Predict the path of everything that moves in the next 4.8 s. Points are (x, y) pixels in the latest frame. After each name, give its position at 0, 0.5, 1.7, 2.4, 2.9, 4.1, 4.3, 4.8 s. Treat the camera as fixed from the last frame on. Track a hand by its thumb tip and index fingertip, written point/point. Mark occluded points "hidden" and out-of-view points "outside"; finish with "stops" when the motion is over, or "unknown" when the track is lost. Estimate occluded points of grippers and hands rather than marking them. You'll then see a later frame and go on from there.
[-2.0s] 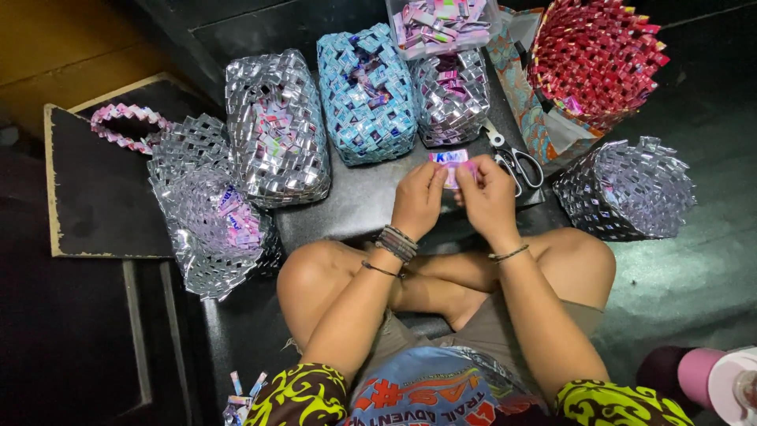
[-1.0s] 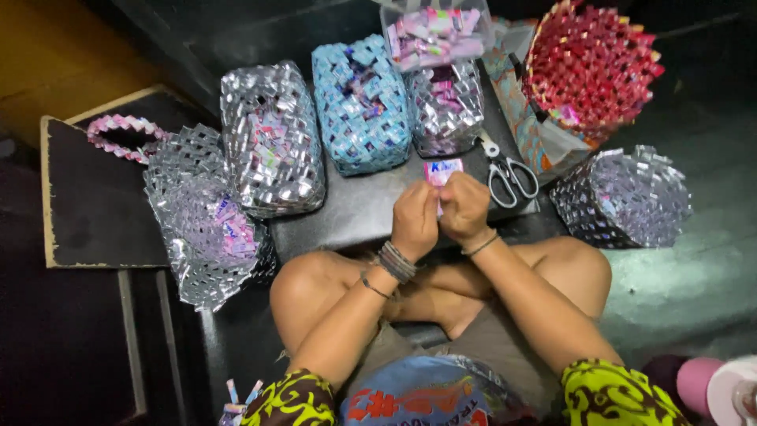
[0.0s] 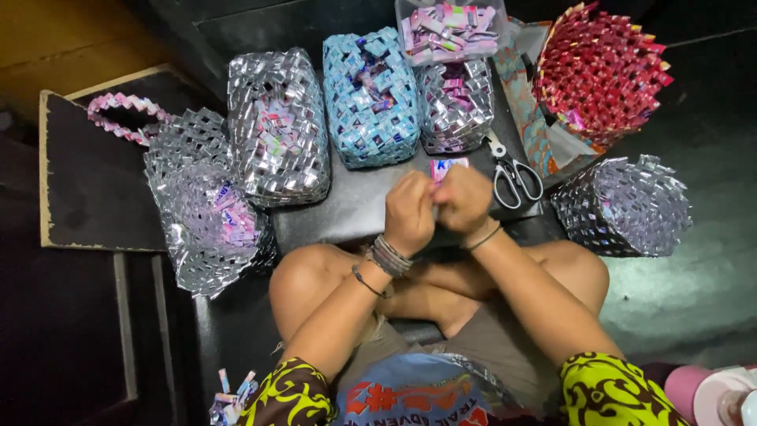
pink plastic wrapper piece: (435, 188) (438, 185) (426, 178) (438, 180) (428, 172) (437, 186) (439, 194) (437, 200)
left hand: (430, 183)/(433, 201) (432, 180)/(436, 195) (425, 166)/(422, 178) (428, 175)/(421, 182) (423, 164)/(415, 176) (428, 167)/(420, 189) (433, 172)/(424, 191) (431, 174)/(417, 190)
right hand: (434, 191)/(434, 197) (429, 208)/(436, 202) (424, 186)/(427, 191) (452, 178)/(452, 156) (443, 167)/(435, 161) (449, 185)/(447, 183) (456, 195)/(453, 193) (446, 200)/(454, 208)

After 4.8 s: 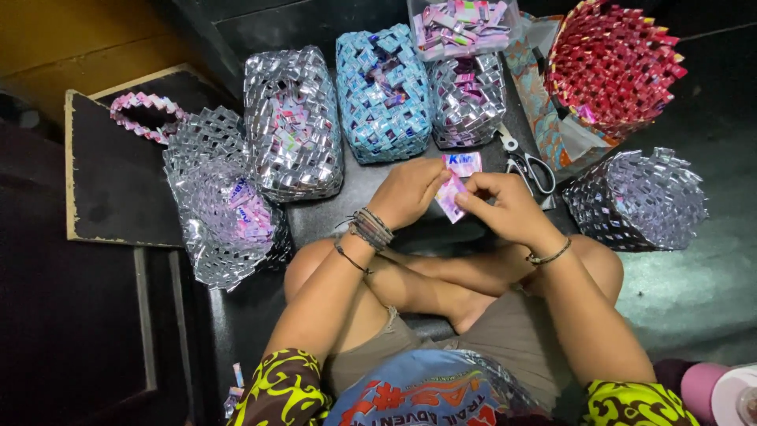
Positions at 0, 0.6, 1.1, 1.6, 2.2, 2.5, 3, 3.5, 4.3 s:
pink plastic wrapper piece: (451, 198) (469, 164) (447, 177) (461, 179) stops
left hand: (446, 171)/(431, 188) (447, 173)/(446, 160) (445, 162)/(446, 144) (448, 173)/(452, 166) (448, 179)/(454, 161) (447, 183)/(455, 191) (448, 185)/(461, 179) (462, 205)/(461, 175) (453, 184)/(457, 171)
right hand: (460, 199)/(468, 206) (485, 167)/(472, 183) (429, 215)/(447, 197) (470, 178)/(490, 151) (470, 182)/(474, 175) (471, 184)/(471, 197) (471, 189)/(475, 183) (486, 192)/(492, 182) (478, 177)/(473, 170)

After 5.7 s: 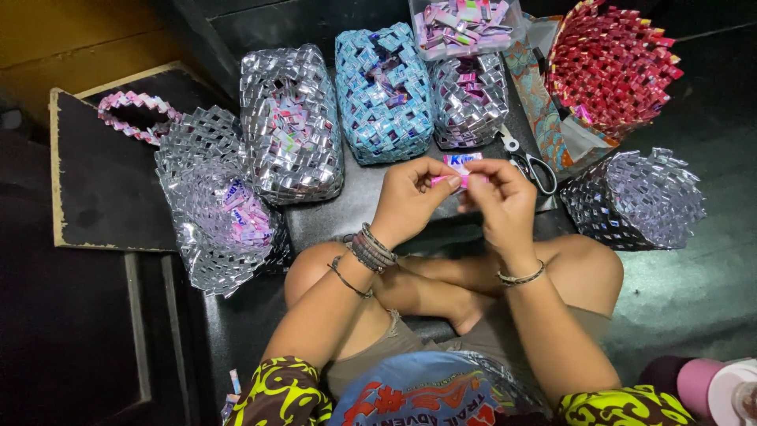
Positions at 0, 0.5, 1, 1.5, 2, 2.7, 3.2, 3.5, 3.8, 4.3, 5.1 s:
pink plastic wrapper piece: (453, 181) (462, 178) (470, 178) (466, 178) (471, 178) (475, 183) (465, 188) (470, 188) (472, 187) (471, 187) (461, 192)
left hand: (455, 184)/(454, 176) (453, 171)/(455, 182) (454, 168)/(457, 179) (457, 170)/(458, 184) (456, 171)/(460, 183) (462, 178)/(466, 182) (462, 182)/(462, 184) (459, 180)/(466, 185) (449, 171)/(460, 188) (461, 188)/(464, 179) (459, 183)/(462, 181)
right hand: (473, 178)/(470, 168) (472, 170)/(467, 178) (469, 170)/(471, 175) (472, 170)/(474, 181) (505, 160)/(484, 184) (498, 169)/(485, 189) (491, 177)/(474, 206) (486, 176)/(479, 206) (498, 178)/(479, 201) (492, 186)/(495, 159) (479, 191)/(470, 183)

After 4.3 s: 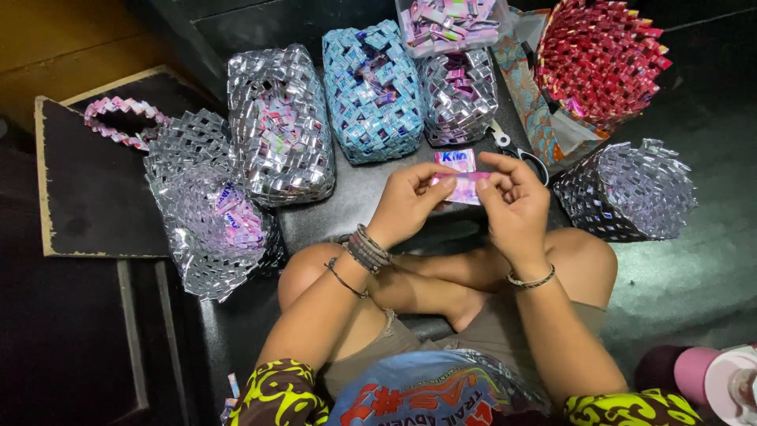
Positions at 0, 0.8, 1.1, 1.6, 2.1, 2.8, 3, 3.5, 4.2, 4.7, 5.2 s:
pink plastic wrapper piece: (462, 182) (452, 187) (452, 187) (451, 188) (457, 189) (456, 199) (457, 192) (450, 184) (446, 183) (452, 191) (454, 219)
left hand: (452, 183)/(455, 174) (450, 179)/(453, 176) (446, 177)/(449, 178) (445, 180)/(449, 185) (446, 184)/(450, 180) (450, 178)/(463, 157) (448, 178)/(451, 147) (450, 180)/(454, 157) (441, 171)/(435, 175) (449, 181)/(447, 179) (450, 222)/(445, 214)
right hand: (482, 180)/(485, 153) (469, 186)/(461, 178) (467, 187)/(456, 179) (464, 183)/(458, 182) (468, 181)/(469, 183) (459, 213)/(460, 215) (464, 197)/(463, 207) (462, 182)/(461, 200) (450, 181)/(473, 154) (469, 184)/(466, 182) (459, 220)/(469, 213)

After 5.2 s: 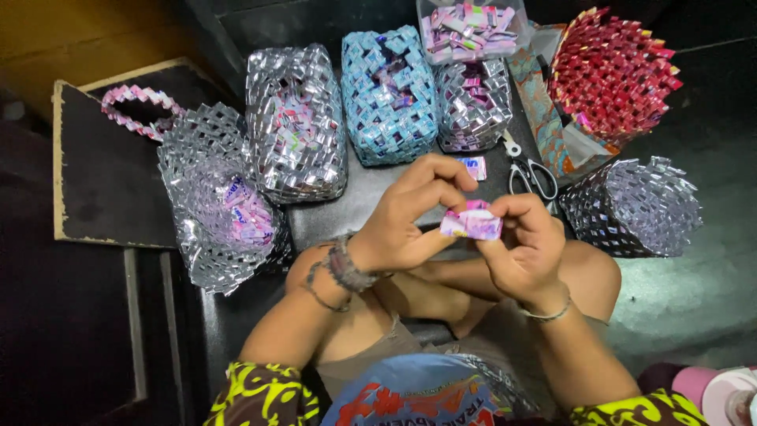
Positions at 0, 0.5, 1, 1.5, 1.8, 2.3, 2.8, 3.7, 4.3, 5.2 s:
pink plastic wrapper piece: (471, 221) (455, 235) (455, 204) (462, 203) (465, 202) (462, 204) (466, 195) (467, 205) (473, 209) (475, 211)
left hand: (468, 224)/(464, 216) (454, 250)/(436, 229) (464, 210)/(456, 183) (456, 196)/(466, 196) (449, 194)/(461, 196) (455, 194)/(459, 200) (455, 197)/(458, 186) (455, 201)/(459, 194) (449, 204)/(462, 198) (464, 206)/(473, 198)
right hand: (475, 223)/(485, 217) (483, 243)/(486, 242) (477, 200)/(495, 196) (472, 200)/(477, 199) (489, 192)/(483, 199) (468, 201)/(469, 204) (491, 189)/(483, 188) (480, 205)/(476, 192) (498, 210)/(493, 202) (486, 209)/(481, 193)

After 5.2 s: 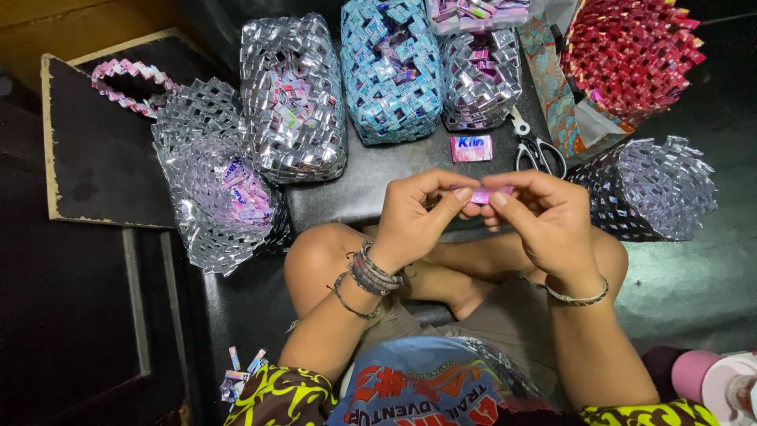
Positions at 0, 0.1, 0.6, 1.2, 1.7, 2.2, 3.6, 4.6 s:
pink plastic wrapper piece: (480, 196) (481, 196) (489, 200) (488, 200) (487, 191) (467, 183) (476, 186) (480, 193)
left hand: (469, 191)/(478, 183) (465, 190)/(476, 180) (460, 194)/(471, 194) (481, 192)/(484, 197) (470, 182)/(477, 191) (456, 173)/(462, 183) (464, 172)/(461, 213) (469, 190)/(463, 217)
right hand: (491, 194)/(486, 178) (500, 194)/(495, 183) (511, 205)/(510, 205) (510, 205)/(501, 212) (531, 177)/(502, 164) (479, 177)/(484, 180) (492, 167)/(493, 180) (498, 176)/(492, 194)

